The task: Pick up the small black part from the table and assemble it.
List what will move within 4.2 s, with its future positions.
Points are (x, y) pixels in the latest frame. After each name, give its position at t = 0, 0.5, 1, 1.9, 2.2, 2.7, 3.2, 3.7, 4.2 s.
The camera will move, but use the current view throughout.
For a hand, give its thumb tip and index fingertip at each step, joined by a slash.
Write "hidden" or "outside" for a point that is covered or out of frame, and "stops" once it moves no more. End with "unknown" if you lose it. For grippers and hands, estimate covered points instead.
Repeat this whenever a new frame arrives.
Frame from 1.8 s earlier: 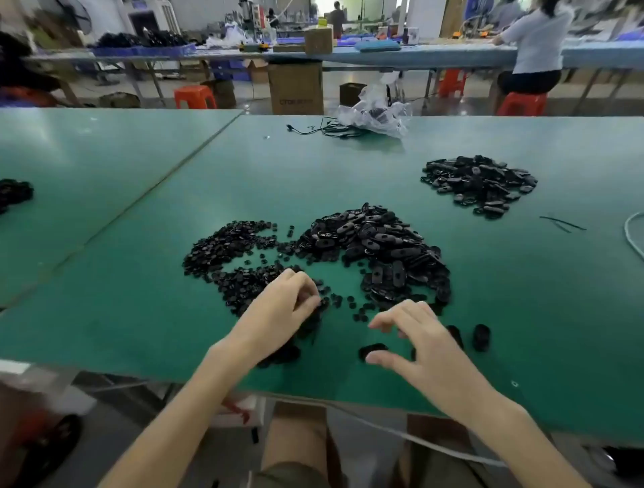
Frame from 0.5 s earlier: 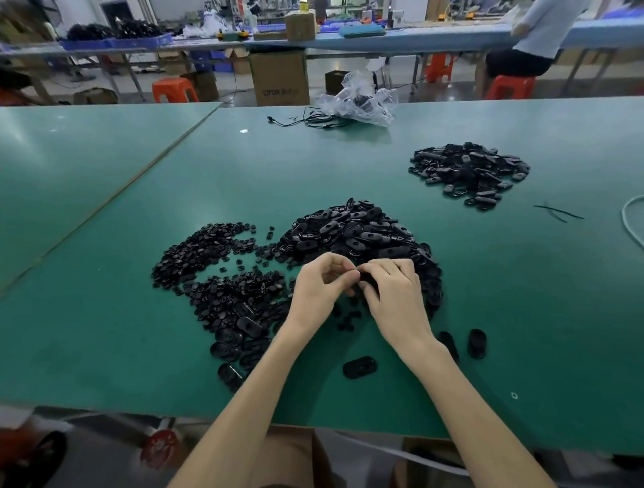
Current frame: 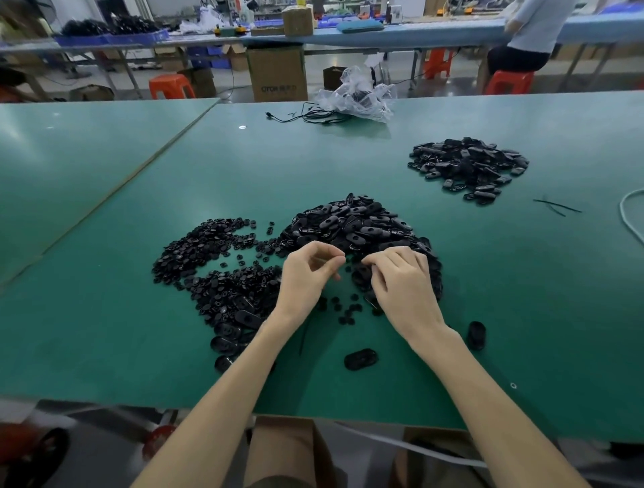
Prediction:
black oval plastic shell: hidden (365, 276) (366, 267) (367, 281) (371, 280) (371, 279) (377, 279) (373, 278) (374, 286)
tiny black plastic button: hidden hidden (351, 257) (352, 264) (352, 266) (355, 269) (368, 276) hidden hidden
left hand: (343, 260)/(341, 258) (352, 268)/(353, 262) (348, 258)/(347, 257) (349, 270)/(352, 261) (348, 265)/(359, 269) (351, 265)/(361, 277) (361, 279)/(368, 276) (365, 283)/(361, 278) (366, 286)/(363, 285)
right hand: (377, 272)/(368, 265) (360, 272)/(367, 262) (374, 267)/(368, 268) (368, 292)/(371, 279) (373, 287)/(378, 275) (373, 285)/(378, 272) (380, 285)/(378, 268) (377, 287)/(381, 273) (376, 289)/(376, 279)

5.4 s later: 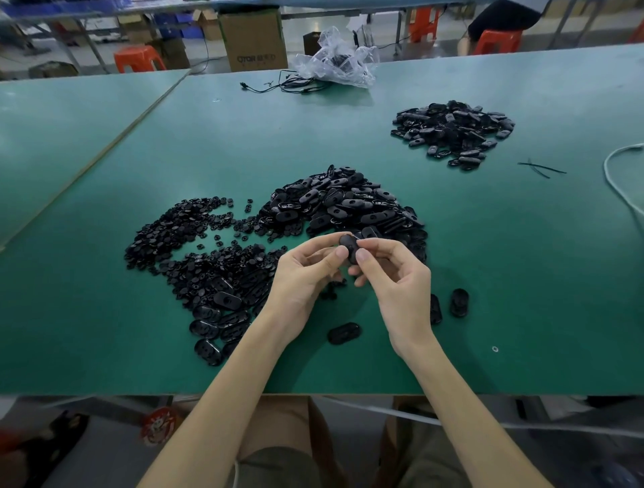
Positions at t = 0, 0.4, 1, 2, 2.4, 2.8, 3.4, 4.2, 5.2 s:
black oval plastic shell: (348, 247) (346, 249) (350, 250) (352, 248) (346, 248) (357, 252) (362, 250) (354, 253) (358, 259)
left hand: (346, 252)/(349, 239) (349, 253)/(347, 244) (353, 256)/(351, 245) (351, 250)/(355, 240) (353, 258)/(349, 243) (355, 265)/(358, 243) (351, 259)/(361, 252) (347, 254)/(358, 259) (353, 259)/(357, 257)

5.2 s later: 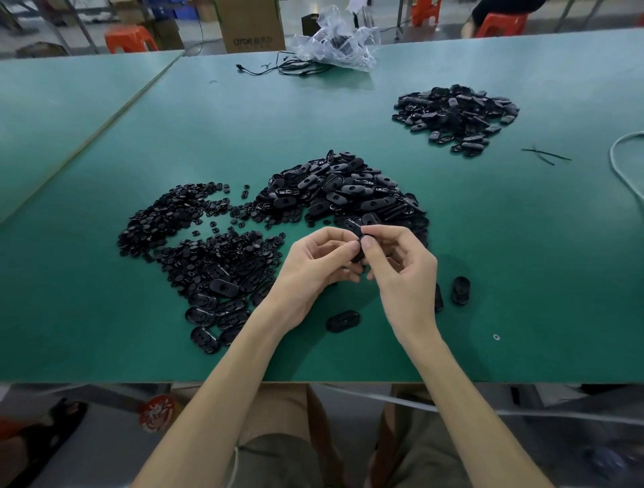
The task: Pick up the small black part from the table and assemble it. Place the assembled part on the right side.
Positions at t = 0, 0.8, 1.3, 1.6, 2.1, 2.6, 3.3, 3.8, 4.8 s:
black oval plastic shell: (360, 248) (363, 249) (355, 249) (361, 247) (364, 238) (452, 223) (444, 231) stops
black oval plastic shell: hidden hidden hidden hidden hidden (357, 257) (357, 254) (368, 236) (386, 231)
left hand: (355, 247)/(359, 246) (358, 250)/(359, 248) (350, 255)/(355, 248) (356, 251)/(357, 242) (349, 240)/(355, 228) (292, 237)/(283, 227) (336, 232)/(337, 231) (351, 233)/(345, 234) (345, 231)/(349, 222)
right hand: (367, 240)/(365, 231) (368, 242)/(368, 237) (361, 249)/(358, 245) (368, 245)/(367, 241) (369, 241)/(370, 225) (453, 222)/(459, 216) (357, 256)/(354, 241) (382, 248)/(373, 225) (400, 228)/(389, 223)

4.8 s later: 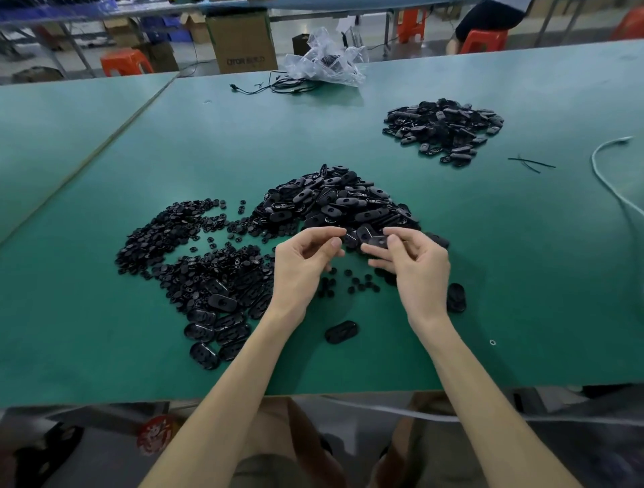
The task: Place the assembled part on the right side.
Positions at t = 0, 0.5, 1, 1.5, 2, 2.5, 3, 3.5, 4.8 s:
black oval plastic shell: (379, 241) (363, 247) (360, 246) (361, 251) (363, 243) (360, 240) (364, 235) (356, 244) (348, 240)
left hand: (339, 243)/(342, 233) (337, 244)/(347, 235) (335, 233)/(339, 237) (337, 242)/(345, 232) (348, 247)/(346, 244) (341, 243)/(340, 244) (345, 243)/(345, 245) (349, 252)/(348, 251) (345, 246)/(348, 223)
right hand: (392, 238)/(382, 233) (375, 237)/(368, 239) (371, 238)/(366, 238) (374, 243)/(367, 240) (374, 246)/(371, 238) (374, 246)/(370, 233) (369, 246)/(373, 238) (363, 252)/(356, 237) (355, 250)/(356, 248)

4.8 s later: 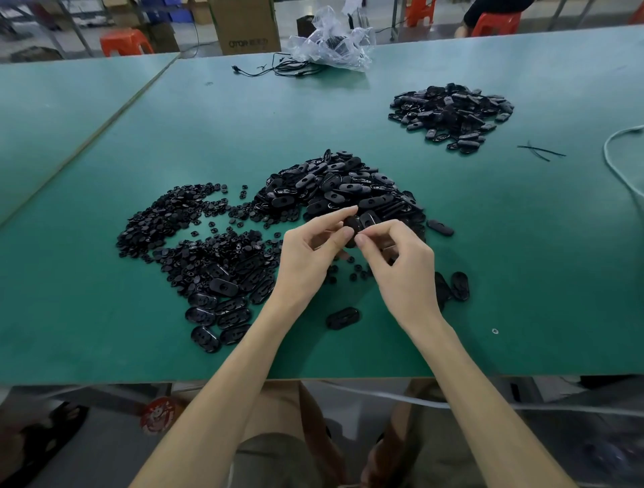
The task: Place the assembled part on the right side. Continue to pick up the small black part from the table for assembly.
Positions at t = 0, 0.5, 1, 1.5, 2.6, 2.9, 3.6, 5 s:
black oval plastic shell: (352, 227) (364, 237) (355, 237) (359, 241) (463, 218) stops
black oval plastic shell: hidden hidden hidden hidden hidden (374, 239) (374, 232) (360, 241)
left hand: (350, 233)/(352, 210) (358, 244)/(362, 228) (348, 247)/(357, 233) (358, 244)/(360, 233) (317, 239)/(334, 218) (339, 239)/(333, 228) (350, 244)/(337, 246) (338, 226)/(338, 234)
right hand: (360, 237)/(361, 235) (373, 236)/(367, 224) (363, 244)/(362, 229) (371, 243)/(354, 240) (360, 245)/(364, 209) (376, 247)/(371, 233) (378, 232)/(372, 225) (374, 231)/(367, 231)

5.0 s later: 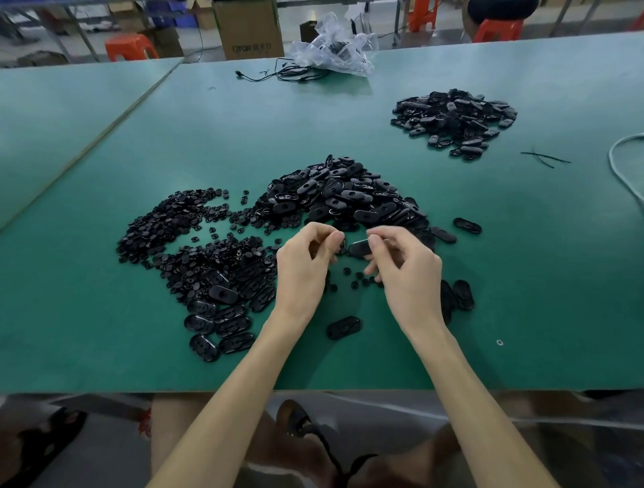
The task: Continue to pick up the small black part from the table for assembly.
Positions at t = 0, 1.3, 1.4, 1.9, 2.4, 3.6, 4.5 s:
black oval plastic shell: (361, 248) (364, 234) (360, 233) (361, 236) (369, 237) (353, 238) (351, 239)
left hand: (339, 232)/(339, 240) (349, 243)/(341, 231) (349, 243)/(344, 233) (350, 243)/(350, 234) (353, 243)/(350, 239) (349, 243)/(343, 236) (354, 248)/(348, 231)
right hand: (376, 237)/(369, 238) (375, 241)/(376, 238) (373, 240)/(374, 235) (358, 253)/(368, 214) (372, 240)/(374, 234) (365, 242)/(360, 243) (371, 236)/(368, 234)

